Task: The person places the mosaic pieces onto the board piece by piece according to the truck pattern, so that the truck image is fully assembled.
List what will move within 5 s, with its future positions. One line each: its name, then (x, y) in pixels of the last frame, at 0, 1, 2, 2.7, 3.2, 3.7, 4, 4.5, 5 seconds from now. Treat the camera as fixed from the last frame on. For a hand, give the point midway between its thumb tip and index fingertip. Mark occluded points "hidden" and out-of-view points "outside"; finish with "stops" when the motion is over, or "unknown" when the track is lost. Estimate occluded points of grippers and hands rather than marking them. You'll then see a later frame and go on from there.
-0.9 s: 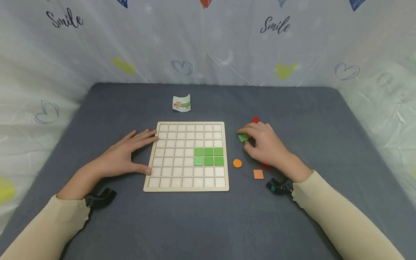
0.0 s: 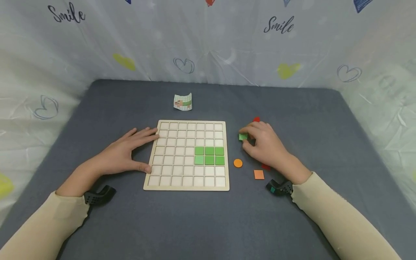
light green square tile: (243, 136) (226, 141) (197, 150) (189, 151) stops
right hand: (241, 137) (223, 142) (195, 150) (186, 152) (187, 152) (190, 152) (192, 153) (205, 155) (239, 148)

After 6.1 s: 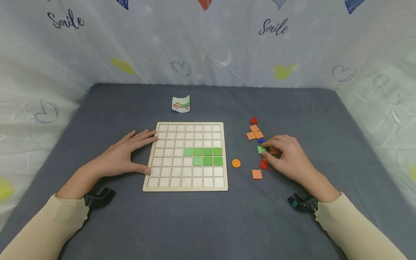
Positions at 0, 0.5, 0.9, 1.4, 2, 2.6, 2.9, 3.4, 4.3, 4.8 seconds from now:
light green square tile: (262, 149) (260, 152) (260, 152) (260, 150) (253, 150) (222, 158) (207, 158) (190, 159) (187, 160) (187, 161)
right hand: (260, 151) (258, 152) (258, 153) (260, 152) (251, 152) (220, 160) (204, 159) (188, 160) (186, 162) (197, 154)

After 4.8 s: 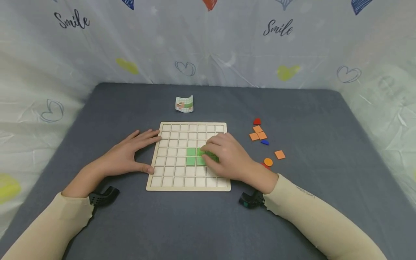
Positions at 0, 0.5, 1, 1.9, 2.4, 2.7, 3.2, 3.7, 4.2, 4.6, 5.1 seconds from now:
orange square tile: (262, 136) (262, 136) (262, 136) (262, 137) (262, 137) (258, 139) (244, 146) (229, 151) (207, 157) (187, 159) (181, 161)
right hand: (200, 155) (226, 145) (249, 138) (260, 137) (259, 138) (256, 140) (240, 147) (225, 152) (205, 159) (184, 161) (178, 162)

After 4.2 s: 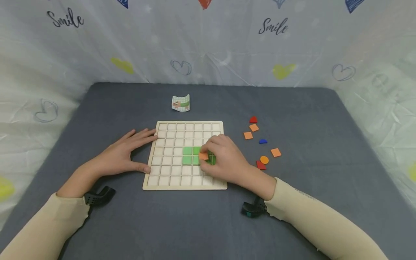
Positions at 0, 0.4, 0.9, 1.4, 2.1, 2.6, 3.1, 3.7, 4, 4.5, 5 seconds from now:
orange square tile: (203, 156) (183, 158) (177, 160) stops
right hand: (201, 158) (180, 160) (174, 161) (174, 161) (182, 158) (187, 157) (202, 154) (235, 139) (245, 136) (246, 138) (246, 141)

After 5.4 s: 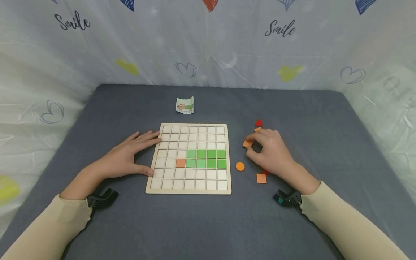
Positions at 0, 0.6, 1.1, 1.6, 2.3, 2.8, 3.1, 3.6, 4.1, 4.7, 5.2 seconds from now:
orange square tile: (248, 144) (233, 149) (216, 152) (196, 155) (183, 154) stops
right hand: (246, 145) (232, 149) (214, 154) (194, 157) (179, 154) (180, 154) (183, 154) (192, 150) (213, 140) (234, 131) (252, 129)

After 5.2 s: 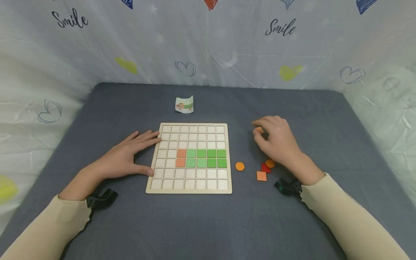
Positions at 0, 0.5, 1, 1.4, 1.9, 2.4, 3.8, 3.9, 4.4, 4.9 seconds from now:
orange square tile: (259, 130) (259, 131) (258, 134) (255, 134) (247, 137) (231, 141) (183, 147) stops
right hand: (252, 129) (258, 133) (257, 135) (255, 136) (245, 137) (228, 142) (180, 148) (180, 147) stops

